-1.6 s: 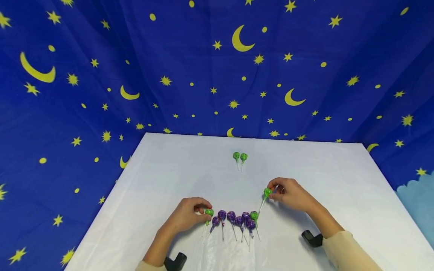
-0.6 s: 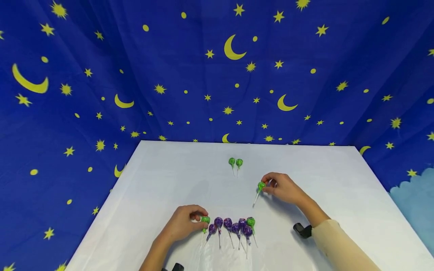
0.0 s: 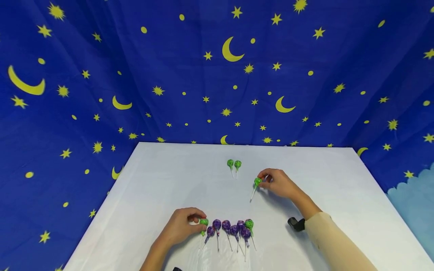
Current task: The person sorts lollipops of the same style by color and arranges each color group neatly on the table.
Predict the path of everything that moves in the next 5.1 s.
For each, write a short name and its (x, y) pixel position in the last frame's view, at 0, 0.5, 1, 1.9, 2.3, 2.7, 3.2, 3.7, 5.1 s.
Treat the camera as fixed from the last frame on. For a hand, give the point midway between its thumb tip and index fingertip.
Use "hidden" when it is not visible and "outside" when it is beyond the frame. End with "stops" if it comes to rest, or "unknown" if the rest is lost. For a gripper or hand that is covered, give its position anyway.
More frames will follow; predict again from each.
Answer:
green lollipop: (257, 182) (256, 177) (255, 172) (251, 166) (248, 165) (247, 165) stops
right hand: (257, 183) (255, 178) (254, 172) (251, 167) (248, 165) (246, 165) (244, 164) (245, 163) (247, 176)

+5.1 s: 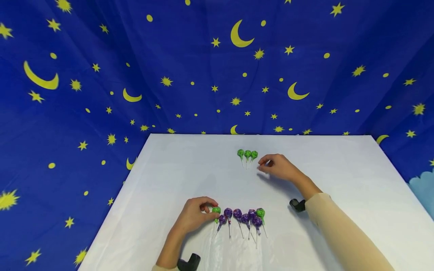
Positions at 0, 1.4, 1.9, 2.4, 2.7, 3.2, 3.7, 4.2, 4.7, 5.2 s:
green lollipop: (216, 211) (216, 212) (216, 212) (216, 212) (216, 212) (216, 212) (216, 210) (223, 200) (222, 191) (225, 183)
left hand: (217, 211) (217, 213) (217, 213) (216, 213) (216, 213) (216, 212) (216, 210) (222, 201) (223, 192) (225, 183)
right hand: (257, 166) (256, 187) (256, 199) (257, 206) (257, 210) stops

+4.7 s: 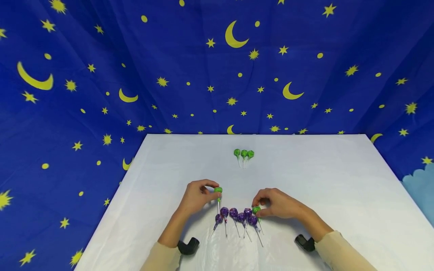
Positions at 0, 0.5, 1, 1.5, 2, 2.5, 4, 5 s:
green lollipop: (218, 190) (221, 182) (222, 174) (224, 166) (224, 162) (227, 158) (232, 152) (232, 154)
left hand: (219, 191) (221, 183) (222, 175) (224, 166) (225, 162) (226, 158) (231, 153) (224, 157)

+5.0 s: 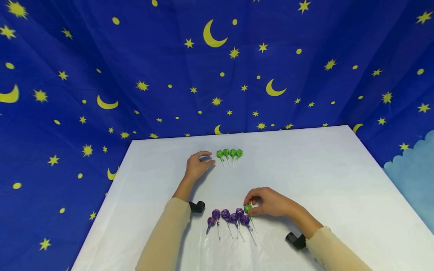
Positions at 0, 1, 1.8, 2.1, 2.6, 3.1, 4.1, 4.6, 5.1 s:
left hand: (212, 158) (210, 176) (210, 186) (209, 192) (210, 201) (211, 216) (210, 220) stops

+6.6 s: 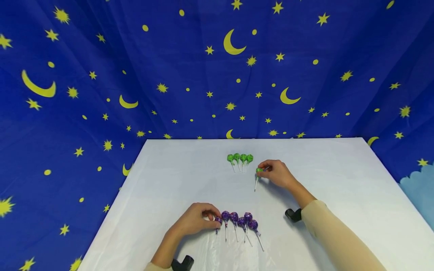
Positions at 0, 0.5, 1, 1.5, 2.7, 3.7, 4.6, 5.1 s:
green lollipop: (259, 171) (258, 165) (255, 161) stops
right hand: (256, 171) (256, 164) (254, 161) (254, 161) (256, 157) (250, 171) (254, 192) (254, 208)

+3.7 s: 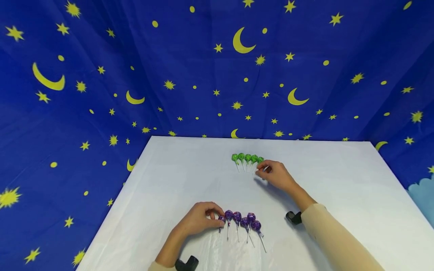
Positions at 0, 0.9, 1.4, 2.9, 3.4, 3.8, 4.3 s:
purple lollipop: (222, 219) (221, 219) (222, 219) (223, 218) (224, 216) (232, 208) (239, 188)
left hand: (222, 221) (222, 222) (222, 221) (224, 219) (224, 217) (231, 208) (239, 188)
right hand: (255, 171) (258, 193) (259, 209) (255, 227) stops

